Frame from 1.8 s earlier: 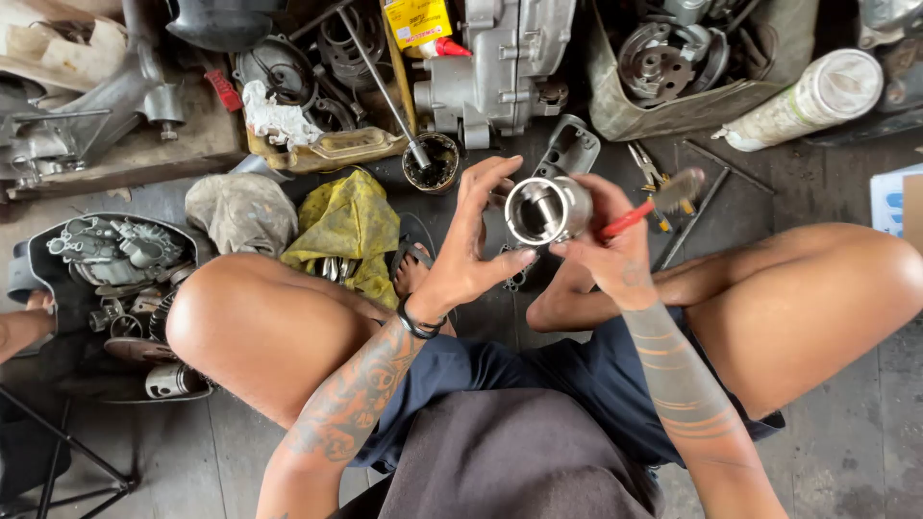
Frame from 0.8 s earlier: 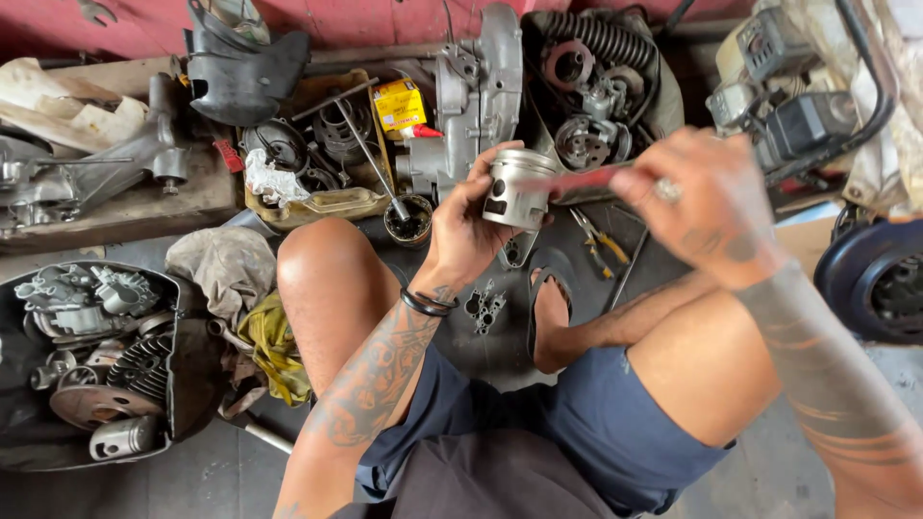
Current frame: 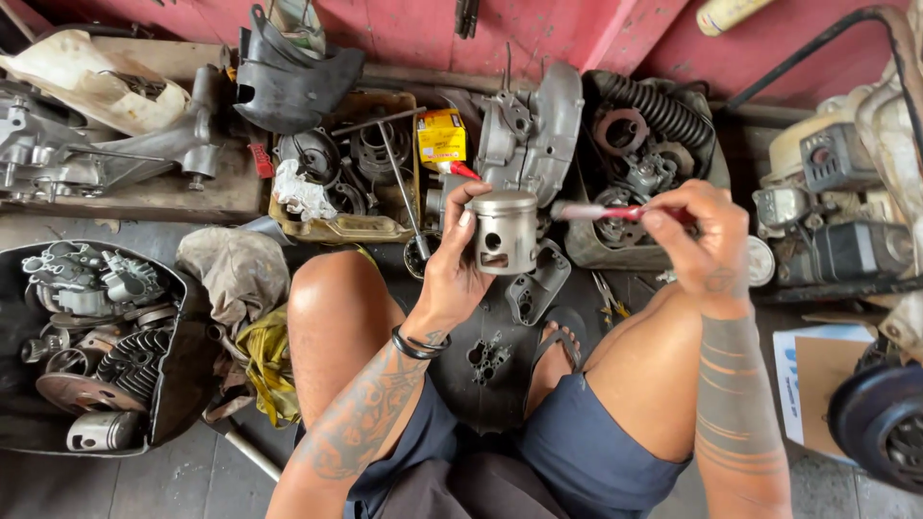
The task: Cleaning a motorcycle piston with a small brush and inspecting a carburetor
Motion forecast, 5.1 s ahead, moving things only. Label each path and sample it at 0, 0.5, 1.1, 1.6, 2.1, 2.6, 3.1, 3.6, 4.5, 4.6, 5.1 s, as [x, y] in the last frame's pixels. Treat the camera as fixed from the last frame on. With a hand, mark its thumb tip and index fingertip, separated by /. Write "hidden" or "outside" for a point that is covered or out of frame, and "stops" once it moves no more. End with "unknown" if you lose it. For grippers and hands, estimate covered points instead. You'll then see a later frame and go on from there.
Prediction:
silver metal piston: [505, 232] [502, 223] [525, 250] [510, 249] [508, 257] [508, 262] [505, 261] [535, 253] [525, 259] stops
small red-handled brush: [620, 212] [630, 214] [661, 229] [666, 224] [653, 223] [614, 221] [623, 225] [606, 196] [580, 206] [589, 206] [641, 218]
left hand: [471, 215]/[484, 187] [473, 217]/[488, 172] [489, 238]/[528, 197] [485, 249]/[525, 190] [493, 255]/[528, 205] [477, 244]/[529, 207] [487, 252]/[520, 198] [523, 255]/[535, 201] [509, 250]/[529, 206] [501, 245]/[530, 204] [496, 239]/[535, 205]
right hand: [648, 222]/[647, 212] [642, 216]/[639, 207] [676, 231]/[669, 221] [682, 227]/[675, 221] [668, 228]/[661, 220] [631, 221]/[626, 223] [639, 226]/[633, 227] [567, 247]/[574, 220] [553, 248]/[552, 229] [563, 248]/[555, 230] [608, 251]/[601, 233]

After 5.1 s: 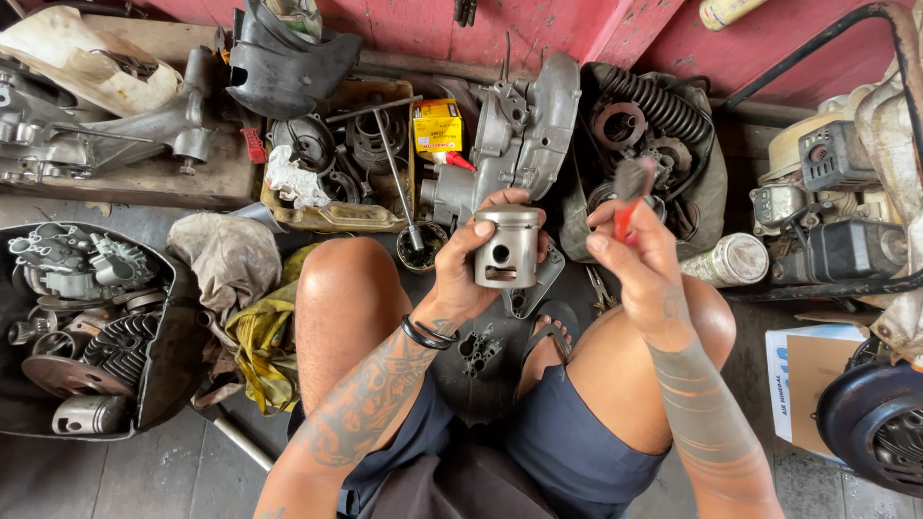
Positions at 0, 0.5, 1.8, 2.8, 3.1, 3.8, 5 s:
silver metal piston: [506, 247] [524, 267] [494, 264] [497, 270] [495, 267] [492, 268] [487, 266]
small red-handled brush: [629, 206] [569, 223] [538, 284] [531, 280] [533, 274] [541, 257] [528, 281]
left hand: [482, 225]/[523, 192] [511, 250]/[540, 212] [471, 230]/[502, 237] [476, 239]/[504, 243] [471, 234]/[500, 241] [469, 230]/[497, 240] [463, 230]/[499, 241]
right hand: [595, 239]/[589, 221] [555, 254]/[557, 233] [555, 278]/[578, 279] [545, 273]/[567, 277] [550, 269]/[572, 275] [563, 253]/[584, 264] [548, 279]/[570, 284]

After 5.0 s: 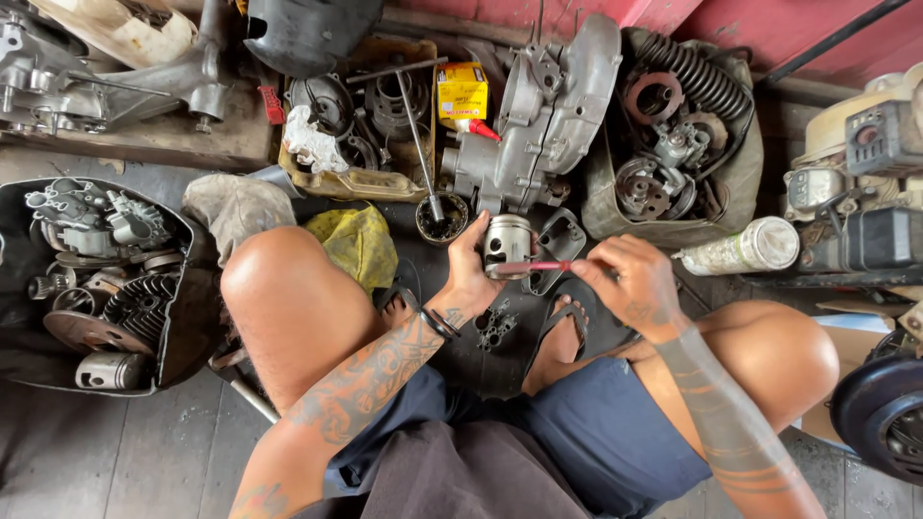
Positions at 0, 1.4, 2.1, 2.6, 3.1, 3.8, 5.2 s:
small red-handled brush: [551, 265] [553, 268] [574, 242] [553, 261] [556, 264] [571, 247] [567, 246]
right hand: [572, 264]/[594, 271] [573, 264]/[594, 276] [596, 244]/[617, 262] [575, 261]/[596, 275] [578, 262]/[599, 277] [594, 246]/[613, 266] [593, 252]/[612, 264]

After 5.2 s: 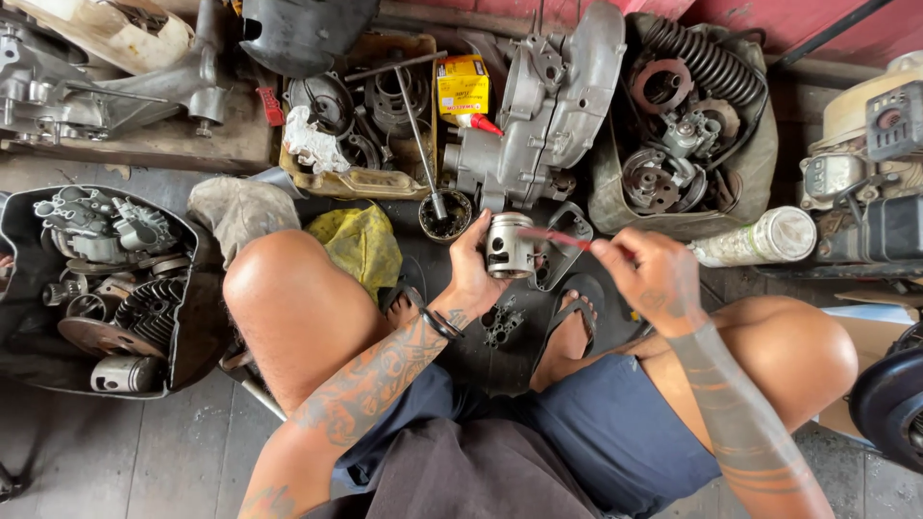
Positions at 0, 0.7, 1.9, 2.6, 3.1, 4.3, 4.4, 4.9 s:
small red-handled brush: [571, 241] [566, 256] [560, 263] [579, 239] [566, 250] [579, 244] [558, 270] [571, 247]
right hand: [597, 246]/[617, 258] [592, 255]/[613, 269] [583, 265]/[602, 275] [599, 242]/[613, 254] [589, 251]/[606, 262] [600, 247]/[621, 255] [581, 268]/[600, 276] [594, 249]/[609, 260]

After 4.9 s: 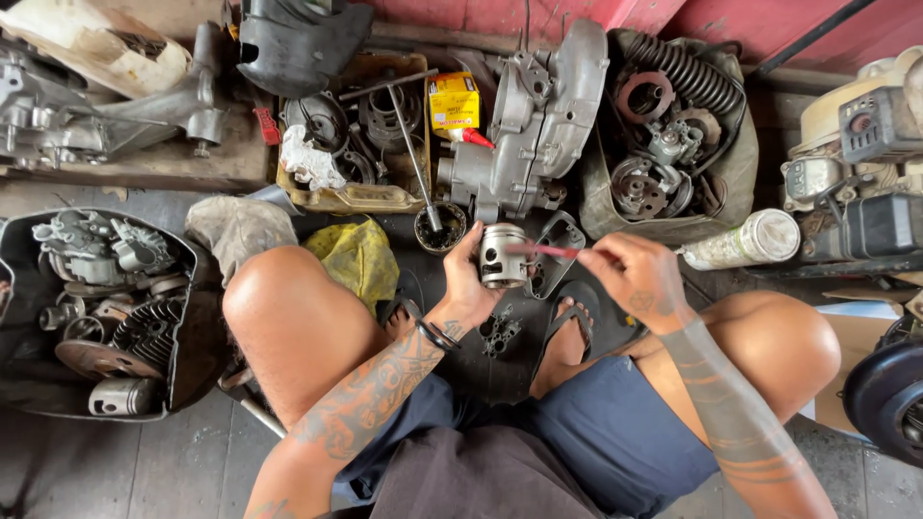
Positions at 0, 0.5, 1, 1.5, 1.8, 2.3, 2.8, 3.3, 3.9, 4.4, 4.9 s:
small red-handled brush: [560, 252] [554, 255] [548, 270] [563, 247] [561, 249] [556, 261] [545, 268] [561, 248] [561, 248] [561, 257] [547, 272]
right hand: [582, 253]/[597, 264] [576, 254]/[595, 267] [568, 269]/[584, 279] [585, 250]/[599, 263] [584, 253]/[600, 263] [577, 260]/[592, 270] [565, 270]/[580, 275] [582, 250]/[599, 260] [583, 251]/[597, 245] [579, 262]/[597, 239] [570, 273]/[581, 262]

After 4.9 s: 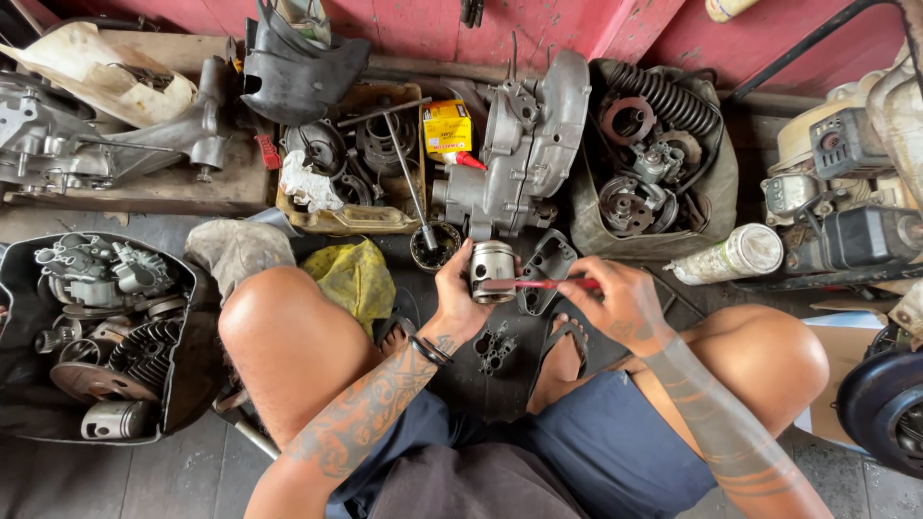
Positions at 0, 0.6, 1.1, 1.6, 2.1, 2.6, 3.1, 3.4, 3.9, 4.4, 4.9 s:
small red-handled brush: [539, 284] [544, 276] [556, 261] [551, 272] [549, 273] [535, 282] [547, 266] [549, 264] [536, 284] [545, 270] [545, 269]
right hand: [562, 285]/[572, 274] [565, 278]/[579, 275] [577, 266]/[593, 265] [572, 275]/[586, 276] [568, 273]/[582, 279] [558, 280]/[573, 286] [568, 266]/[584, 273] [572, 265]/[587, 273] [562, 280]/[573, 290] [568, 271]/[581, 279] [569, 273]/[582, 279]

